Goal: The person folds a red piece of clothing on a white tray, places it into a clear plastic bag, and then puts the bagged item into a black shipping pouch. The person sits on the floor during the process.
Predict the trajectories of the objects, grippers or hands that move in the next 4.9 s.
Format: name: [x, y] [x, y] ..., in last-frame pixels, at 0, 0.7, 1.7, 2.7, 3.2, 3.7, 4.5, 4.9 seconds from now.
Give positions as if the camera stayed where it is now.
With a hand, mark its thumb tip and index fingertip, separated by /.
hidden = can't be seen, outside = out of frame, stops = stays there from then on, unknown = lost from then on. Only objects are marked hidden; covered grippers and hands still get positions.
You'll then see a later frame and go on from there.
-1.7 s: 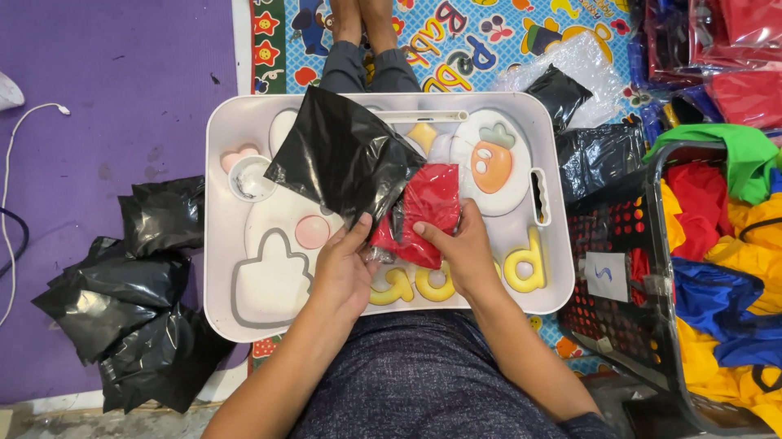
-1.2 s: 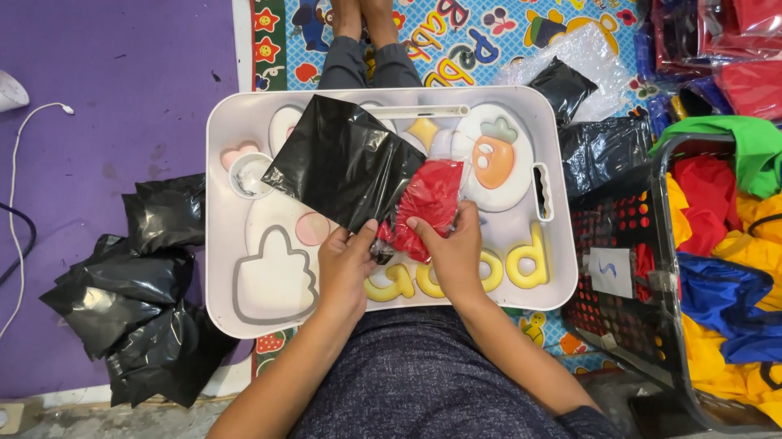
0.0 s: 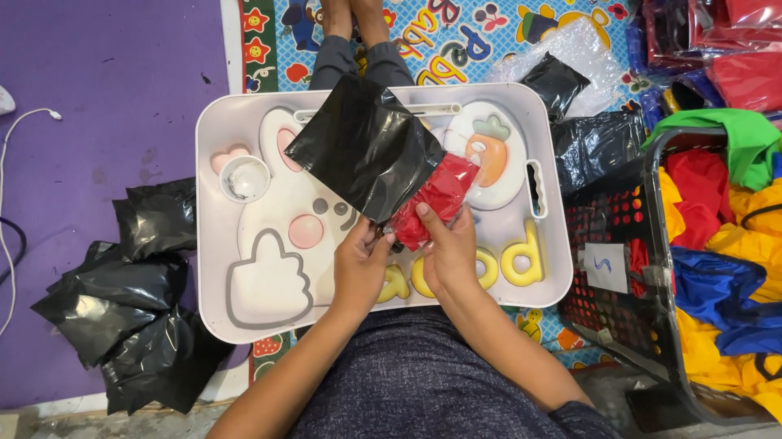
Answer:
black plastic shipping pouch: [365, 148] [346, 147] [365, 161] [331, 156] [384, 106] [399, 120] [400, 123] [399, 140]
red garment in clear plastic bag: [435, 199] [423, 206] [434, 198] [416, 215] [407, 223] [408, 221] hidden hidden
left hand: [394, 235]/[377, 200] [388, 195]/[370, 180] [403, 203]/[395, 189] [490, 254]/[472, 209] [406, 193]/[382, 165] [401, 180]/[388, 160] [417, 214]/[429, 217] [423, 189]/[406, 161]
right hand: [416, 197]/[440, 181] [413, 215]/[420, 190] [413, 206]/[420, 197] [430, 228]/[432, 235] [426, 205]/[427, 195] [425, 205]/[429, 192] [438, 194]/[445, 189] [421, 203]/[432, 200]

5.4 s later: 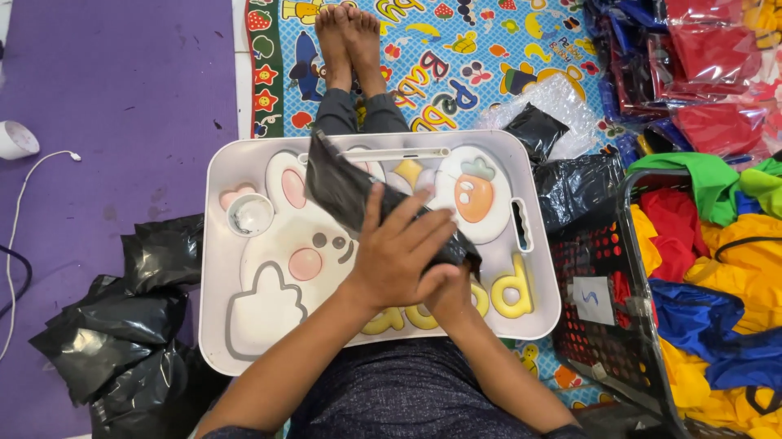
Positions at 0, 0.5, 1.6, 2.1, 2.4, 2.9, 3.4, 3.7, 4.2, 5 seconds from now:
black plastic shipping pouch: [373, 205] [399, 182] [400, 232] [405, 210] [421, 222] [376, 214] [371, 173] [402, 191] [389, 218] [380, 199]
left hand: [462, 276]/[456, 224] [392, 206]/[326, 180] [458, 287]/[450, 240] [373, 216]/[378, 209] [338, 221]/[342, 181] [339, 214]/[326, 193] [334, 207]/[315, 197] [360, 250]/[347, 228] [368, 261]/[366, 224] [392, 257]/[387, 218]
right hand: [416, 240]/[424, 232] [446, 251]/[451, 240] [452, 238]/[451, 220] [435, 235]/[426, 210] [435, 232]/[423, 206] [461, 223]/[441, 204] [491, 190]/[502, 179] [407, 242]/[433, 189] [431, 251]/[442, 216] [388, 267]/[391, 222]

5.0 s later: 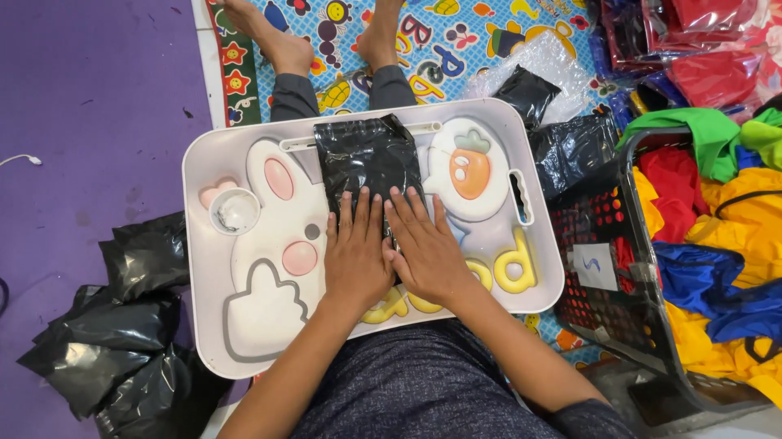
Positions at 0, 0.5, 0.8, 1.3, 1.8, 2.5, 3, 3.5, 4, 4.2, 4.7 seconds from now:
black plastic shipping pouch: [370, 180] [373, 178] [371, 178] [374, 184] [379, 188] [380, 193] [380, 199] [381, 206] [384, 209] [388, 213] [388, 199]
left hand: [387, 242]/[379, 201] [387, 242]/[380, 199] [387, 241]/[380, 199] [391, 250]/[383, 208] [391, 254]/[385, 211] [391, 253]/[383, 211] [399, 275]/[390, 231] [400, 277]/[386, 229] [400, 281]/[387, 241] [390, 338]/[388, 250] [367, 247]/[369, 227]
right hand: [385, 252]/[384, 205] [386, 254]/[385, 207] [385, 255]/[386, 208] [387, 262]/[389, 215] [391, 281]/[390, 231] [389, 284]/[389, 232] [395, 281]/[389, 231] [388, 308]/[389, 235] [403, 307]/[395, 245] [420, 293]/[399, 256] [434, 264]/[427, 210]

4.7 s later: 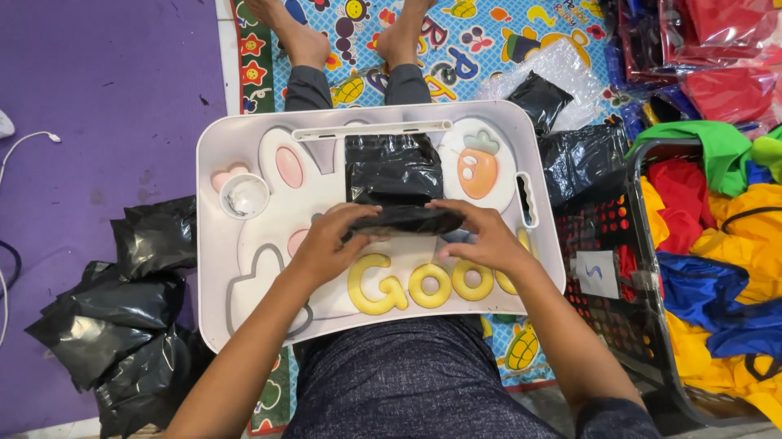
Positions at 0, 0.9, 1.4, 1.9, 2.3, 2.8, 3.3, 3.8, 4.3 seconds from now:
black plastic shipping pouch: [396, 189] [386, 174] [381, 175] [384, 166] [386, 158] [376, 160] [375, 161] [383, 167] [382, 173]
left hand: [372, 235]/[375, 215] [368, 179]/[345, 162] [351, 178]/[341, 152] [392, 191]/[378, 151] [392, 188]/[379, 148] [391, 186]/[377, 144] [387, 189]/[374, 140] [390, 192]/[376, 148] [370, 184]/[356, 139]
right hand: [437, 255]/[433, 203] [399, 197]/[403, 156] [393, 206]/[385, 166] [394, 196]/[393, 158] [393, 189]/[394, 155] [376, 164]/[373, 128] [380, 161]/[375, 126] [388, 155]/[381, 123] [379, 222]/[386, 161]

